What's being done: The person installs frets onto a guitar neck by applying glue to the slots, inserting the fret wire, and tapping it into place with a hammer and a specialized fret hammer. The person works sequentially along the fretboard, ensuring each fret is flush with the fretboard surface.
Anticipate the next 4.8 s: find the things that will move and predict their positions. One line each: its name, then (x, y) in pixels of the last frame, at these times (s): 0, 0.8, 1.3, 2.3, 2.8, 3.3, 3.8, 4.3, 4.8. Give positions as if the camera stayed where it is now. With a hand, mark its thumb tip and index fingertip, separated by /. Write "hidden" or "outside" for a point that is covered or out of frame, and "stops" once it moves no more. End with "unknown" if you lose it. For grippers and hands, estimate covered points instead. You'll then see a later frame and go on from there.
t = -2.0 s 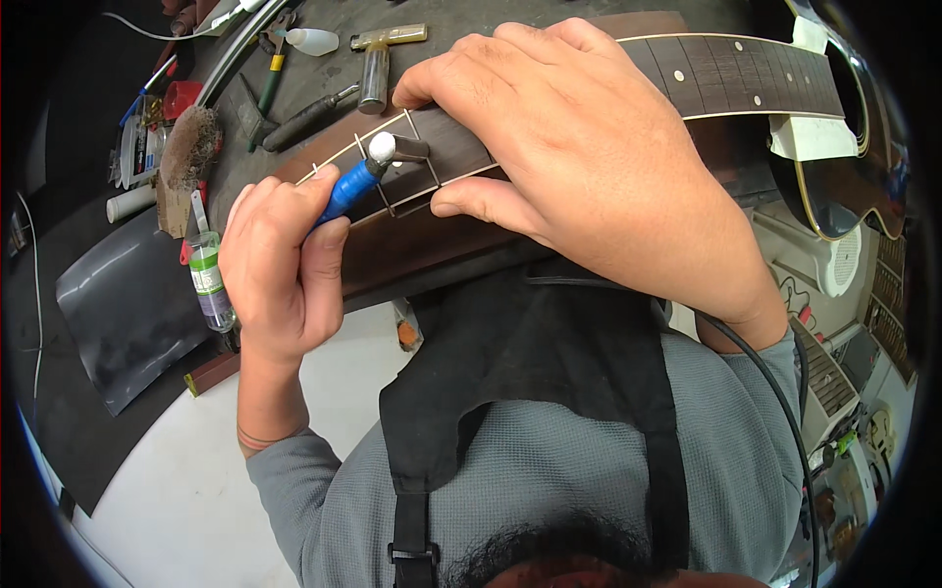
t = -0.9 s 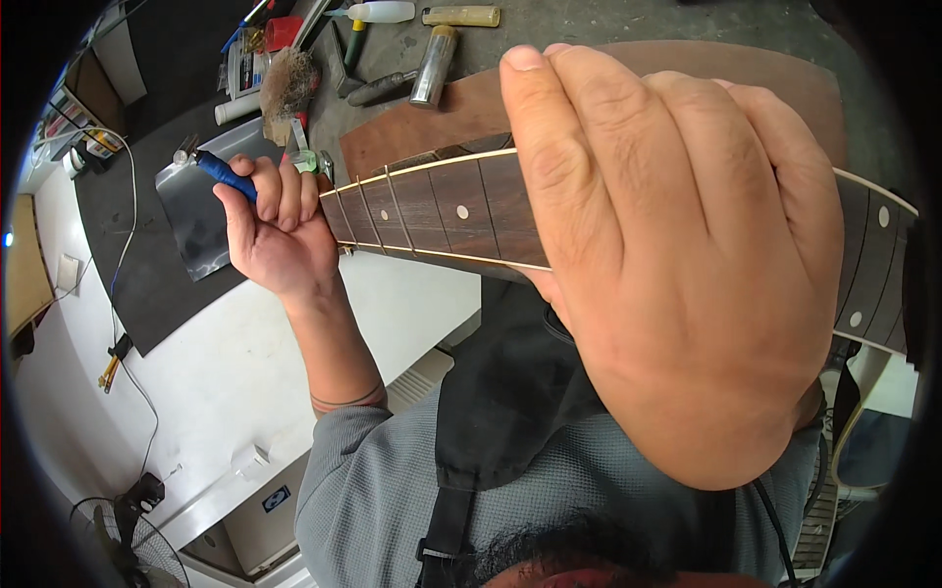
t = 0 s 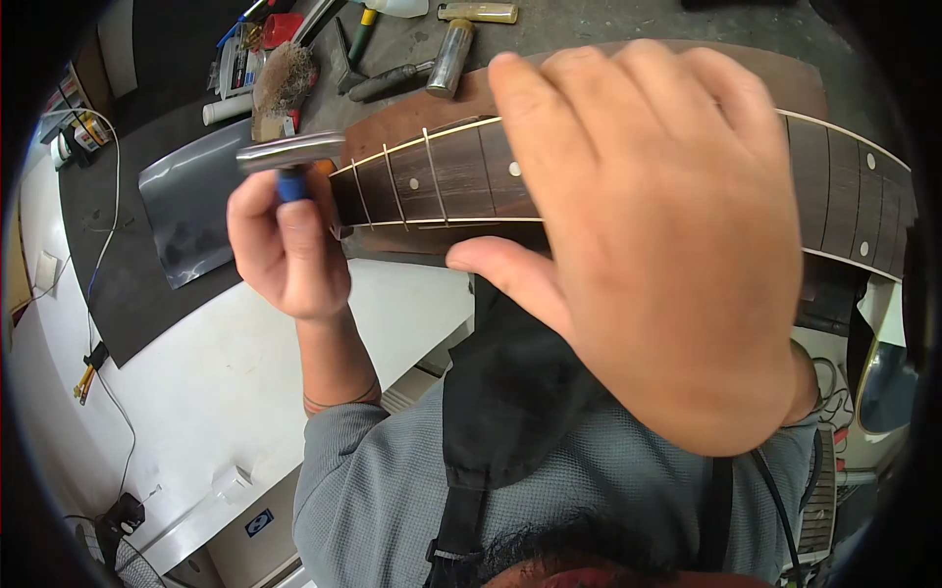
small blue-handled fret hammer: (291, 176) (369, 173) (369, 171) (385, 251) (351, 288) (310, 244) (381, 332) (371, 325) (303, 184)
acoustic guitar with orange headstock: (518, 173) (493, 177) (492, 183) (512, 150) (513, 148) (772, 182) (587, 171) (557, 191) (586, 196)
left hand: (282, 204)/(285, 162) (325, 211)/(310, 175) (348, 202)/(334, 169) (364, 259)/(363, 229) (363, 260)/(357, 235) (325, 246)/(306, 203) (401, 310)/(356, 265) (397, 272)/(345, 268) (316, 197)/(295, 167)
right hand: (563, 237)/(506, 95) (517, 241)/(450, 119) (514, 241)/(453, 122) (500, 251)/(453, 138) (497, 253)/(456, 143) (510, 256)/(491, 144) (617, 242)/(673, 147) (612, 239)/(664, 149) (582, 240)/(629, 144)

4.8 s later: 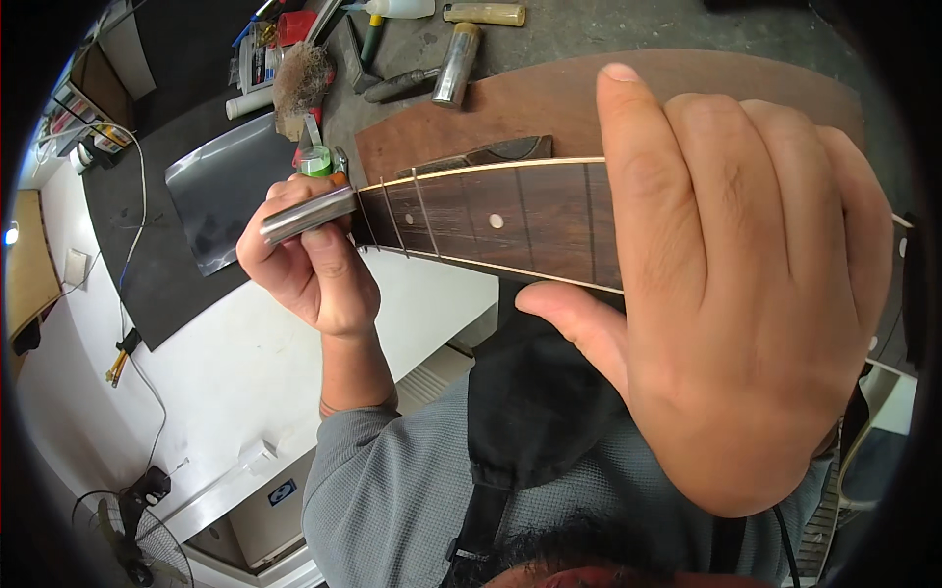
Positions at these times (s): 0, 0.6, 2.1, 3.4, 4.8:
small blue-handled fret hammer: (311, 218) (372, 220) (547, 289) (583, 260) (562, 167)
acoustic guitar with orange headstock: (592, 223) (509, 210) (570, 216) (570, 216) (571, 226)
steel hammer with black grip: (415, 79) (415, 79) (446, 75) (419, 383) (321, 281)
left hand: (324, 230)/(302, 201) (361, 224)/(340, 186) (424, 99)/(442, 62) (384, 185)/(425, 166) (341, 184)/(350, 156)
right hand: (584, 270)/(625, 189) (526, 274)/(537, 196) (549, 295)/(583, 216) (562, 278)/(607, 237) (540, 268)/(606, 173)

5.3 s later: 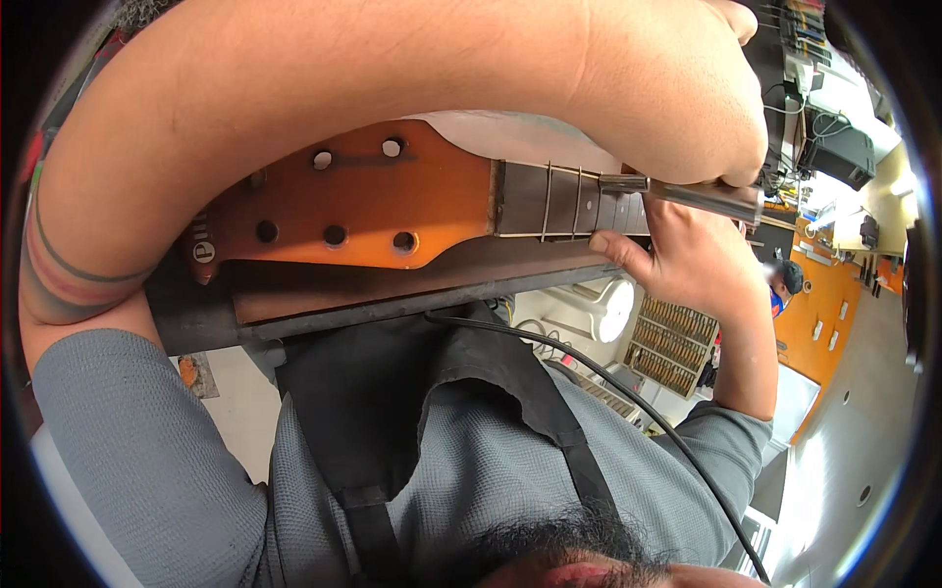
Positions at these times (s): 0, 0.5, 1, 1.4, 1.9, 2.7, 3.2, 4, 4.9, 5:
small blue-handled fret hammer: (623, 184) (618, 183) (656, 164) (574, 285) hidden hidden hidden hidden (577, 177) (577, 177)
acoustic guitar with orange headstock: (629, 212) (623, 214) (643, 204) (630, 211) (641, 207) (644, 201) (644, 214) (605, 206) (586, 232) (585, 234)
steel hammer with black grip: (704, 197) (693, 184) (581, 109) (484, 68) (386, 44) stops
left hand: (653, 164)/(662, 152) (640, 145)/(649, 124) outside (420, 51)/(438, 49) (187, 184)/(205, 102) (224, 278)/(155, 150) (205, 253)/(153, 155) (205, 273)/(125, 193) (143, 316)/(96, 253) (143, 302)/(94, 240)
right hand: (605, 239)/(637, 177) (591, 245)/(635, 165) (616, 242)/(651, 162) (560, 299)/(563, 281) (570, 232)/(582, 202) (564, 227)/(591, 209) (548, 256)/(560, 233) (550, 215)/(556, 172) (572, 225)/(585, 184) (572, 224)/(586, 182)

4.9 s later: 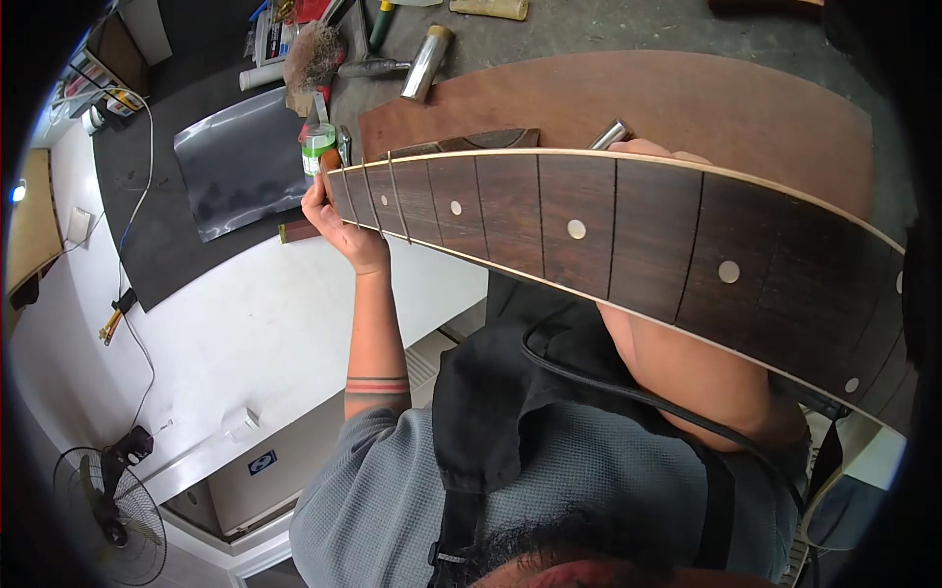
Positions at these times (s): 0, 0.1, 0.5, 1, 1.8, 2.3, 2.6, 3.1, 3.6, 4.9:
small blue-handled fret hammer: (612, 137) (614, 137) (613, 139) (670, 187) (730, 255) (735, 265) (716, 285) (591, 387) (567, 167) (453, 126)
acoustic guitar with orange headstock: (727, 272) (723, 276) (704, 271) (764, 205) stops
small white glue bottle with blue nozzle: outside outside outside outside (282, 178) (346, 219) (353, 217) (359, 208) (355, 212) (355, 225)
left hand: (324, 210)/(327, 179) (325, 205)/(325, 175) (330, 198)/(331, 176) (406, 16)/outside (295, 193)/(306, 152) (371, 233)/(337, 204) (375, 224)/(344, 200) (379, 211)/(349, 194) (377, 213)/(351, 199) (378, 226)/(345, 214)
right hand: (620, 233)/(602, 151) (620, 231)/(605, 145) (613, 242)/(603, 157) (660, 260)/(678, 209) (726, 274)/(751, 237) (723, 269)/(754, 238) (685, 226)/(709, 190) (546, 390)/(604, 287) (540, 200)/(563, 112) (451, 150)/(441, 87)

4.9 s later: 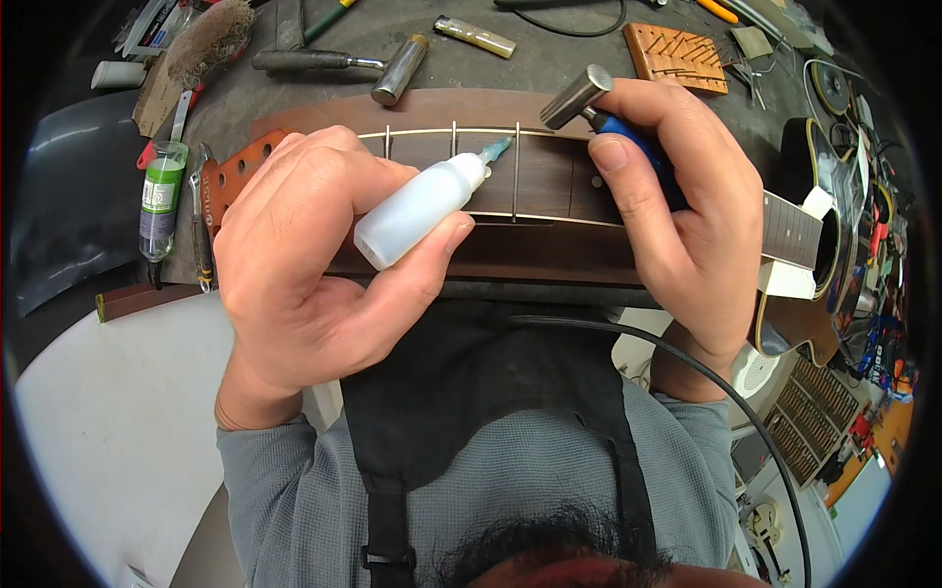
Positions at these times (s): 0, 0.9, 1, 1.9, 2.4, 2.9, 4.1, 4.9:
small blue-handled fret hammer: (609, 125) (579, 123) (572, 125) (535, 115) (531, 113) (536, 113) (544, 113) (548, 111)
small white glue bottle with blue nozzle: (421, 206) (327, 138) (330, 50) (403, 22) (231, 164) (236, 173) (330, 249) (332, 245)
left hand: (423, 216)/(401, 192) (357, 168)/(342, 120) (300, 63)/(350, 28) (316, 33)/outside (171, 232)/(231, 121) (187, 233)/(230, 137) (360, 281)/(288, 221) (368, 277)/(293, 217)
right hand: (601, 140)/(599, 97) (579, 140)/(582, 107) (575, 141)/(579, 111) (572, 151)/(565, 128) (571, 145)/(569, 130) (576, 151)/(563, 128) (572, 151)/(567, 129) (574, 141)/(595, 135)

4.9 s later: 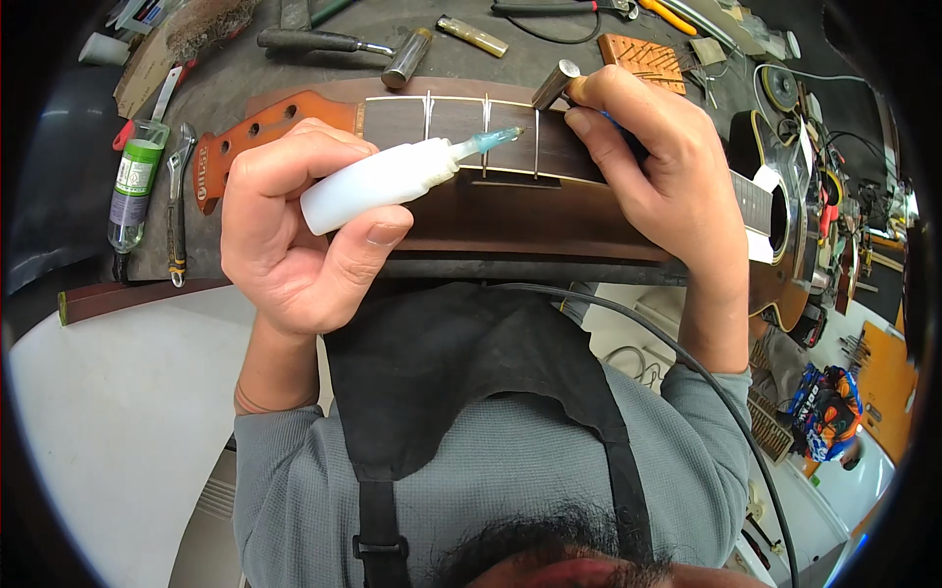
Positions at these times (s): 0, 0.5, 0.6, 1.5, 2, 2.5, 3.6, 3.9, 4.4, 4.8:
small blue-handled fret hammer: (562, 91) (563, 85) (595, 85) (594, 204) (587, 205) (583, 203) (579, 202) (575, 202) (579, 200) (583, 192)
acoustic guitar with orange headstock: (578, 150) (578, 150) (578, 150) (578, 150) (578, 150) (578, 150) (622, 140) (625, 140) (635, 143) (643, 144)
small white glue bottle with blue nozzle: (381, 181) (376, 181) (370, 181) (449, 208) (452, 206) (465, 216) (236, 31) (238, 29) (237, 27) hidden
left hand: (411, 217)/(346, 146) (408, 219)/(341, 146) (406, 218)/(341, 143) (471, 232)/(439, 169) (464, 226)/(446, 171) (467, 234)/(462, 177) (230, 44)/(266, 35) (231, 42)/(271, 39) (228, 38)/(273, 39) (191, 15)/outside
right hand: (582, 116)/(600, 112) (582, 104)/(596, 95) (601, 111)/(612, 91) (580, 213)/(588, 181) (583, 219)/(585, 182) (576, 206)/(586, 180) (573, 211)/(576, 181) (568, 210)/(574, 181) (573, 214)/(580, 187) (575, 205)/(588, 187)

